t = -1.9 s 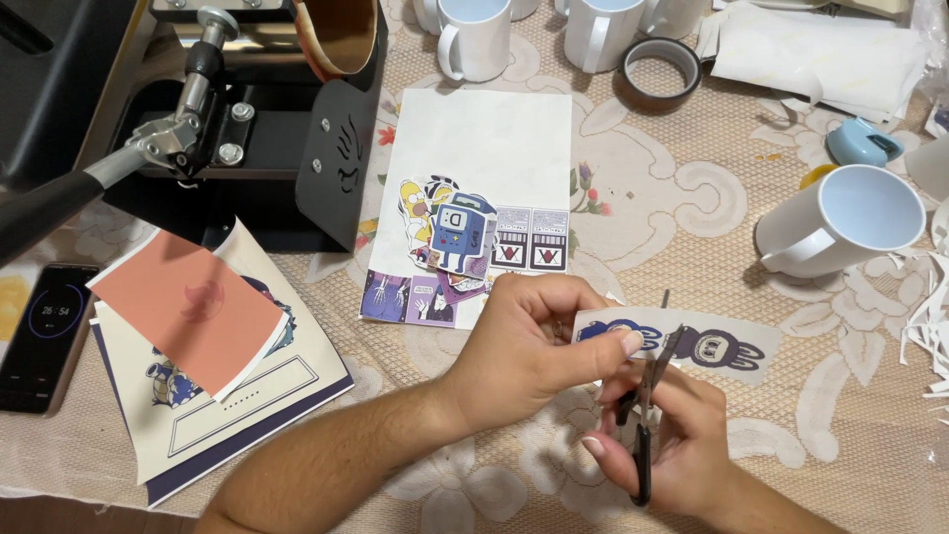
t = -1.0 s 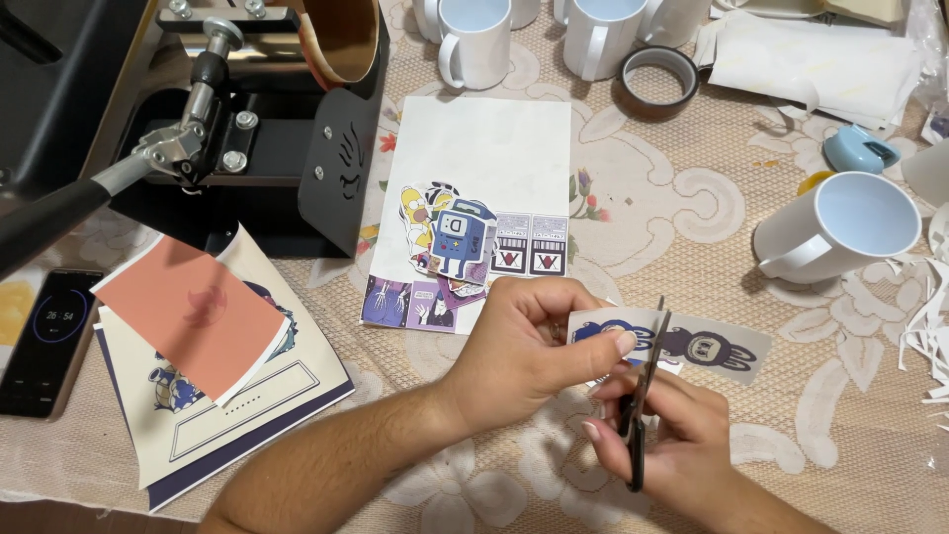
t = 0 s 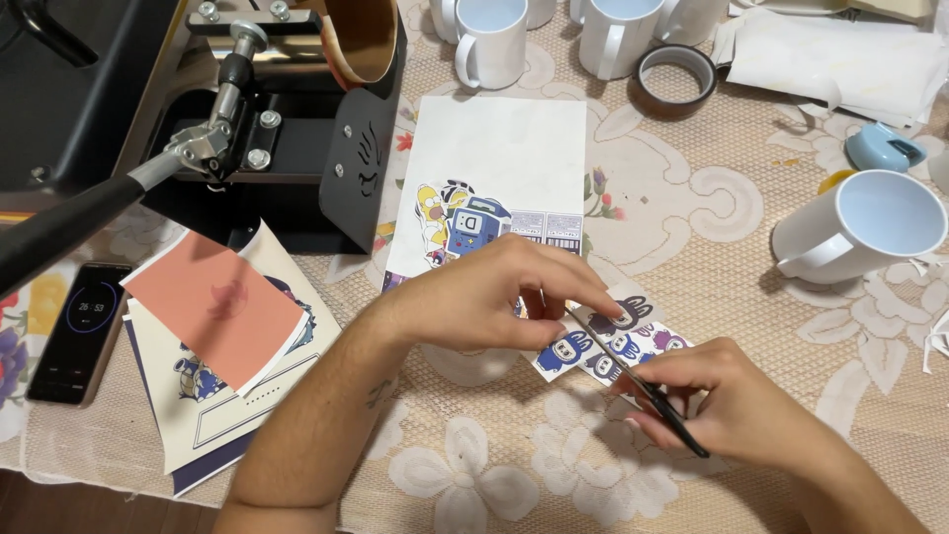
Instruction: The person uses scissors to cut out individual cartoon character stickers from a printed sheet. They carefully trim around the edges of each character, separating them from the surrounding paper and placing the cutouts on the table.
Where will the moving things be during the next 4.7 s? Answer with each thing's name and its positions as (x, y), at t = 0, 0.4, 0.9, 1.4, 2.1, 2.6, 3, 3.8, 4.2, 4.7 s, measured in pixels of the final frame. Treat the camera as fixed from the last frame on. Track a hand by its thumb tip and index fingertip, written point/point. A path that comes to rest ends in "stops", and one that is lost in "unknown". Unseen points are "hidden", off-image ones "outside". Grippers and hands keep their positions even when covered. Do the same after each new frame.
black-handled scissors: (641, 386) (750, 334) (733, 314) (729, 305) (807, 312) (638, 404) (654, 412) (655, 411) (655, 406) (655, 399)
sheet of pink, blue and dark bunny stickers: (638, 350) (638, 350) (638, 350) (652, 335) (639, 258) (667, 289) (676, 300) stops
blue bunny sticker: (565, 350) (619, 305) (657, 273) stops
dark purple bunny sticker: (623, 313) (649, 265) (671, 239) stops
left hand: (563, 327)/(622, 317) (614, 283)/(651, 260) (632, 343)/(614, 288) (635, 335)/(626, 271) (606, 264)/(611, 250) (622, 292)/(636, 259) (632, 304)/(647, 277) (636, 312)/(654, 281) (637, 312)/(655, 272) (635, 313)/(652, 282)
right hand: (628, 420)/(619, 393) (731, 404)/(702, 348) (700, 345)/(710, 339) (693, 349)/(709, 335) (709, 349)/(739, 308) (585, 441)/(612, 404) (599, 446)/(619, 415) (598, 443)/(624, 413) (602, 429)/(624, 402) (605, 421)/(622, 402)

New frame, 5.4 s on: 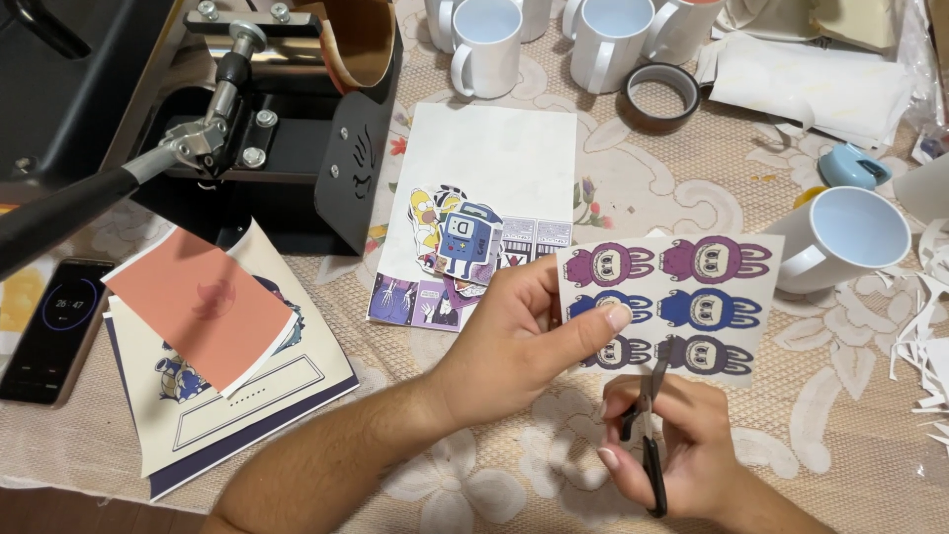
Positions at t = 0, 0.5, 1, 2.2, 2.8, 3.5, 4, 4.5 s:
black-handled scissors: (649, 423) (651, 419) (649, 416) (654, 425) (657, 417) (655, 404) (619, 422) (619, 428)
sheet of pink, blue and dark bunny stickers: (664, 306) (679, 327) (678, 327) (679, 337) (686, 348) (681, 343) (549, 380) (554, 398)
left hand: (623, 318)/(639, 284) (634, 335)/(652, 309) (633, 333)/(654, 304) (634, 339)/(647, 326) (643, 354)/(653, 337) (638, 352)/(633, 324) (555, 354)/(613, 327) (559, 376)/(622, 351)
right hand: (597, 445)/(609, 417) (600, 440)/(611, 413) (600, 434)/(612, 413) (610, 450)/(617, 424) (613, 431)/(623, 409) (614, 428)/(624, 398) (601, 448)/(600, 428) (597, 458)/(596, 429)

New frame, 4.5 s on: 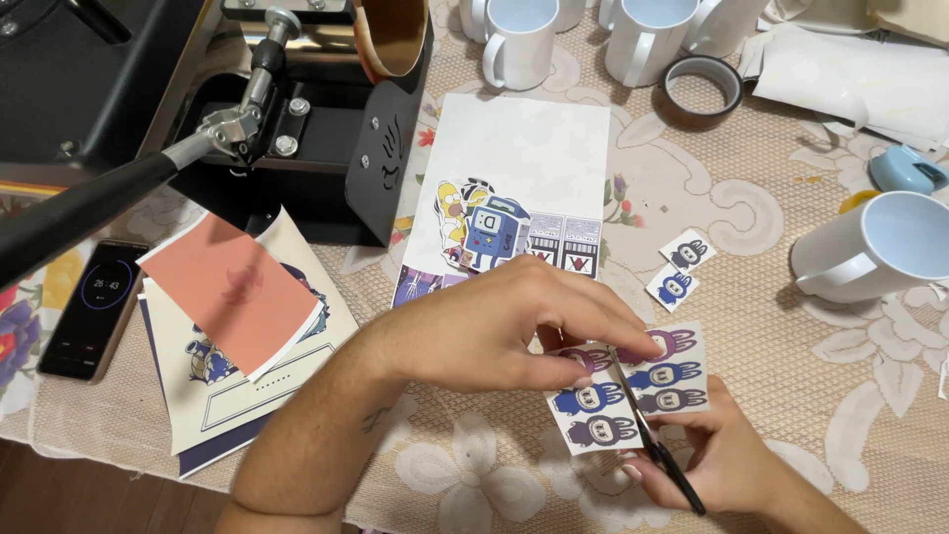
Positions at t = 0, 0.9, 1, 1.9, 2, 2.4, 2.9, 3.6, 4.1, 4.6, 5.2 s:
black-handled scissors: (647, 430) (645, 425) (644, 424) (820, 301) (804, 303) (808, 300) (743, 358) (684, 406) (683, 404) (681, 395) (691, 367)
sheet of pink, blue and dark bunny stickers: (596, 400) (605, 400) (606, 399) (660, 383) (632, 363) stops
strip of three bunny stickers: (666, 371) (671, 368) (672, 367) (687, 333) (685, 323) (667, 286) (658, 279) (694, 317) (695, 316) (692, 313) (701, 282)
left hand: (593, 377)/(663, 354) (598, 375)/(665, 351) (598, 371)/(664, 350) (642, 358)/(672, 302) (649, 341)/(670, 292) (635, 284)/(614, 251) (655, 286)/(630, 300) (685, 327)/(664, 337) (687, 327)/(663, 340) (676, 321)/(665, 324) (651, 278)/(636, 288)
right hand: (622, 460)/(621, 430) (622, 455)/(626, 423) (621, 453)/(624, 421) (724, 315)/(758, 307) (716, 311)/(752, 300) (714, 313)/(751, 305) (666, 395)/(683, 345) (624, 434)/(640, 373) (625, 435)/(639, 373) (625, 417)/(647, 399) (634, 395)/(652, 386)

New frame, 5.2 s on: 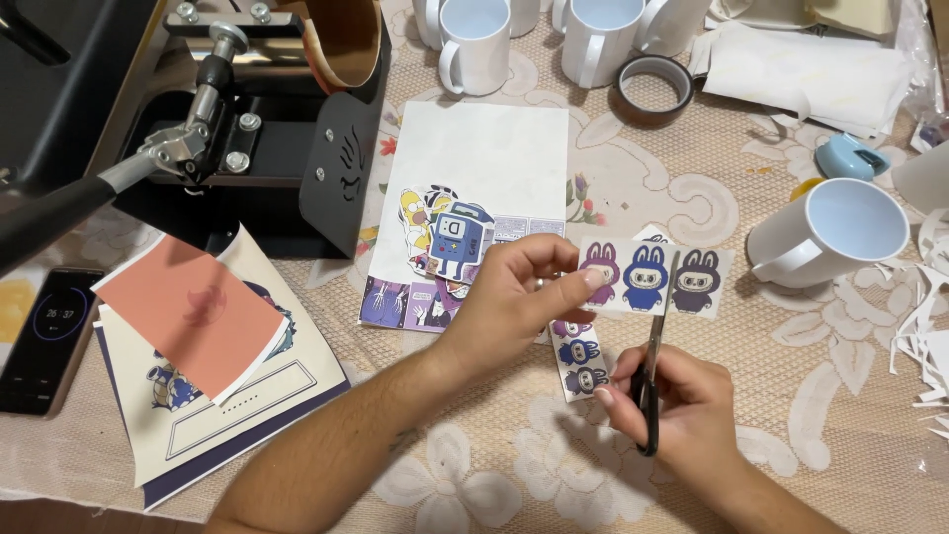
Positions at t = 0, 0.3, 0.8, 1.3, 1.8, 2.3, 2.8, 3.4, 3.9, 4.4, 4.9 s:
black-handled scissors: (651, 362) (651, 358) (647, 345) (630, 374) (631, 379) (632, 380) (630, 376) (628, 372) (641, 326) (655, 311) (694, 295)
strip of three bunny stickers: (648, 279) (647, 279) (639, 271) (618, 260) (640, 292) (640, 295) (637, 296) (637, 293) (651, 260) (604, 256) (604, 256)
dark purple bunny sticker: hidden hidden (678, 274) (605, 308) stops
blue bunny sticker: hidden hidden hidden hidden hidden hidden hidden hidden (670, 261) (646, 274) (646, 274)
left hand: (600, 278)/(588, 288) (602, 280)/(587, 294) (594, 272)/(584, 279) (594, 270)/(581, 279) (616, 300)/(596, 310) (619, 304)/(600, 316) (617, 305)/(599, 315) (614, 301)/(595, 311) (605, 283)/(611, 285) (567, 370)/(560, 316) (567, 339)/(575, 319)
right hand: (597, 394)/(615, 383) (601, 386)/(616, 377) (599, 377)/(614, 367) (583, 404)/(595, 374) (576, 406)/(602, 388) (581, 410)/(596, 382) (582, 407)/(602, 390) (581, 397)/(598, 388) (599, 354)/(607, 349) (614, 317)/(624, 323) (652, 297)/(661, 303)

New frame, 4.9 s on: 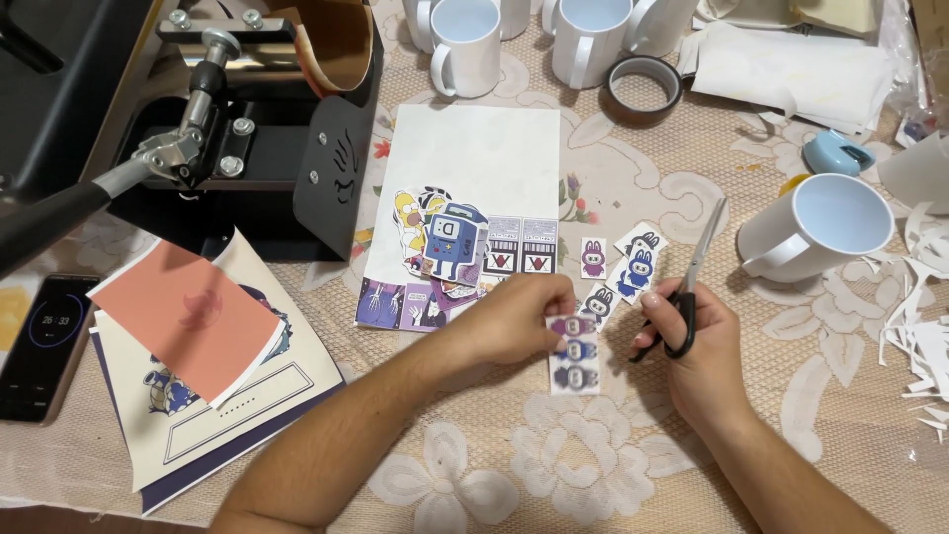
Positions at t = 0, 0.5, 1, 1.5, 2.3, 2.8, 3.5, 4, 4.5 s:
black-handled scissors: (684, 291) (624, 365) (630, 378) (634, 376) (631, 370) (631, 350) (633, 325) (615, 364) (617, 367)
sheet of pink, blue and dark bunny stickers: (574, 353) (589, 251) (623, 293) (623, 291) (617, 287) (621, 271) (591, 254) (612, 275) (614, 281)
left hand: (560, 337)/(567, 317) (580, 270)/(582, 258) (610, 308)/(613, 296) (610, 310)/(612, 304) (611, 307)/(612, 299) (601, 288)/(583, 292) (580, 264)/(565, 276) (600, 289)/(582, 300) (606, 294)/(588, 306)
right hand: (642, 294)/(652, 300) (582, 395)/(593, 363) (582, 409)/(592, 375) (584, 409)/(593, 370) (579, 399)/(604, 390) (580, 383)/(603, 377) (589, 352)/(604, 346) (567, 396)/(589, 373) (570, 397)/(591, 373)

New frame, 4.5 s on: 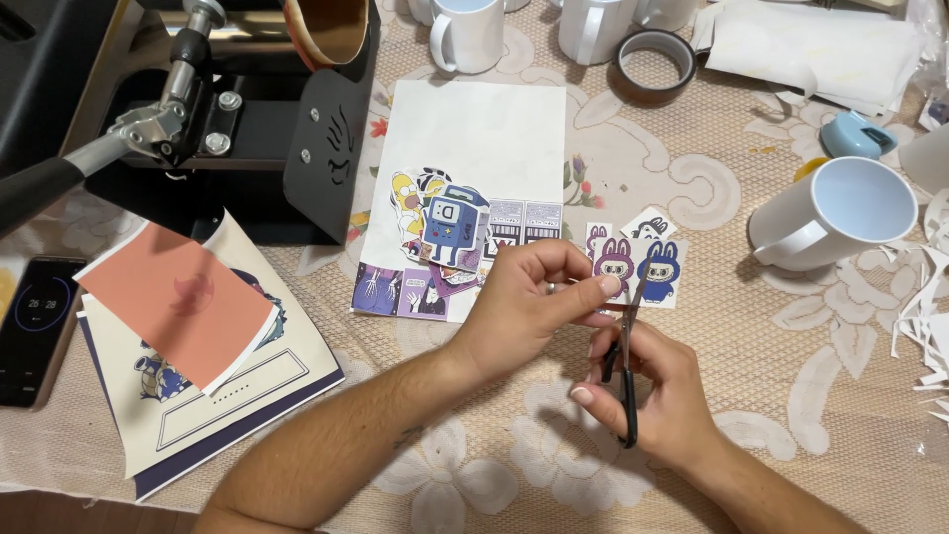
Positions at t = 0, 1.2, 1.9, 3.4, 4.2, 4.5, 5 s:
black-handled scissors: (624, 359) (620, 349) (610, 331) (661, 308) (676, 306) (688, 285) (743, 315)
sheet of pink, blue and dark bunny stickers: (635, 273) (629, 265) (608, 256) (605, 264) (618, 289) (596, 278) (591, 333)
left hand: (616, 284)/(596, 296) (611, 282)/(591, 293) (594, 269)/(578, 279) (598, 272)/(594, 280) (611, 295)/(600, 304) (593, 279)/(592, 280) (595, 305)/(586, 283)
right hand: (575, 389)/(596, 364) (571, 379)/(596, 373) (568, 354)/(591, 358) (614, 315)/(627, 315) (629, 311)/(645, 313) (634, 313)/(685, 257) (687, 343)/(749, 305)

